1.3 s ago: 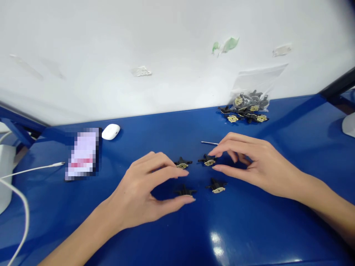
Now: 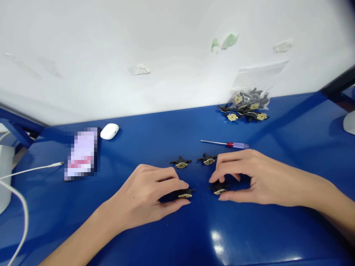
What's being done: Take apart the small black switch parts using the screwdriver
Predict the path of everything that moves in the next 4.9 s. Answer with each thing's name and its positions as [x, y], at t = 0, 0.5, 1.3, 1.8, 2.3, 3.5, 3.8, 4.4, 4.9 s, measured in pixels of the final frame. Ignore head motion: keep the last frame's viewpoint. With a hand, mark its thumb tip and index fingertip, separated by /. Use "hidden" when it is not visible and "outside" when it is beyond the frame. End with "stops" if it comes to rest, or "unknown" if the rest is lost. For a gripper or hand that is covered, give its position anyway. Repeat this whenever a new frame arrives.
left hand: [188, 196]/[190, 191] [186, 196]/[191, 192] [175, 166]/[180, 157] [172, 162]/[181, 155] [175, 166]/[183, 157] stops
right hand: [219, 199]/[212, 188] [220, 199]/[212, 187] [221, 155]/[214, 146] [213, 165]/[204, 159] stops

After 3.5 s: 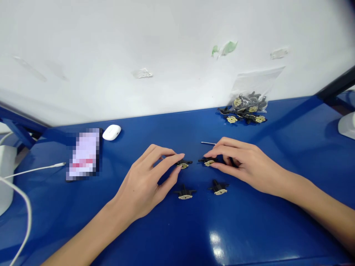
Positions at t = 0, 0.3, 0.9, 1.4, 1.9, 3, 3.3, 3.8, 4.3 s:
black switch part with brass plate: [220, 189] [220, 189] [220, 189] [220, 189] [220, 189] [220, 189] [220, 189] [220, 188] [210, 212]
left hand: [177, 167]/[186, 157] [177, 167]/[186, 158] [178, 169]/[187, 159] [178, 169]/[186, 158] [178, 169]/[185, 158] [177, 168]/[186, 158] [176, 169]/[187, 159] [177, 171]/[188, 161] [205, 212]/[217, 202]
right hand: [213, 163]/[204, 160] [213, 164]/[204, 160] [212, 165]/[205, 160] [213, 165]/[205, 161] [213, 165]/[204, 160] [215, 165]/[207, 158] [219, 174]/[208, 167] [222, 203]/[216, 192] [209, 221]/[212, 198]

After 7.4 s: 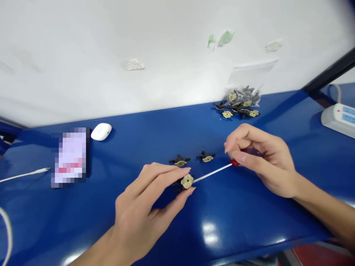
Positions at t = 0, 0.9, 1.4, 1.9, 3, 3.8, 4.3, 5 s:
black switch part with brass plate: [186, 182] [185, 185] [182, 182] [183, 183] [186, 191] [184, 182] stops
left hand: [185, 185]/[191, 176] [193, 188]/[191, 180] [192, 186]/[188, 181] [192, 187]/[191, 184] [200, 197]/[195, 184] [192, 189]/[194, 178] [189, 185]/[190, 176] [190, 186]/[192, 178]
right hand: [231, 153]/[229, 155] [238, 155]/[232, 156] [236, 155]/[229, 156] [233, 157]/[228, 158] [235, 157]/[224, 153] [234, 160]/[230, 158] [232, 160]/[225, 154] [225, 157]/[221, 150]

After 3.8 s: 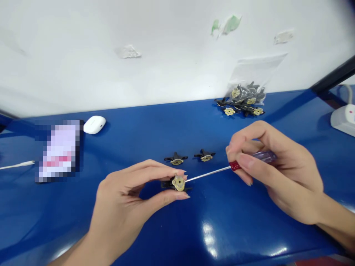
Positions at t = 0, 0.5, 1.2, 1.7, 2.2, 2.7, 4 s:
screwdriver with red and purple handle: [233, 166] [231, 167] [231, 168] [228, 165] [232, 165] [231, 164] [238, 160]
right hand: [235, 160]/[231, 158] [233, 159]/[225, 152] [225, 156]/[221, 148] [228, 157]/[223, 149] [230, 150]/[221, 158] [228, 151]/[220, 151] [233, 141]/[226, 138]

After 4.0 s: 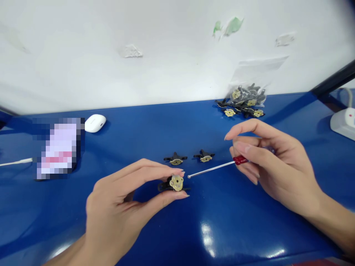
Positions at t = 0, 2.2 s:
black switch part with brass plate: [175, 183] [188, 209]
left hand: [185, 191]/[183, 179] [200, 230]/[208, 202]

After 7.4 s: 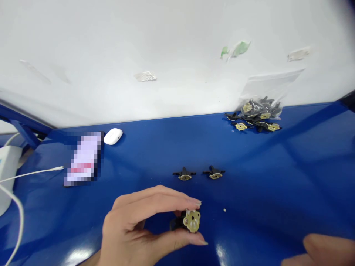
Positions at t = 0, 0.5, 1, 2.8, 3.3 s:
black switch part with brass plate: [190, 220] [192, 221] [197, 234] [204, 218] [194, 219]
screwdriver with red and purple handle: hidden hidden hidden [319, 233] [276, 194]
left hand: [214, 244]/[209, 210] [211, 245]/[209, 213] [210, 256]/[216, 216] [214, 228]/[221, 212] [203, 229]/[204, 206]

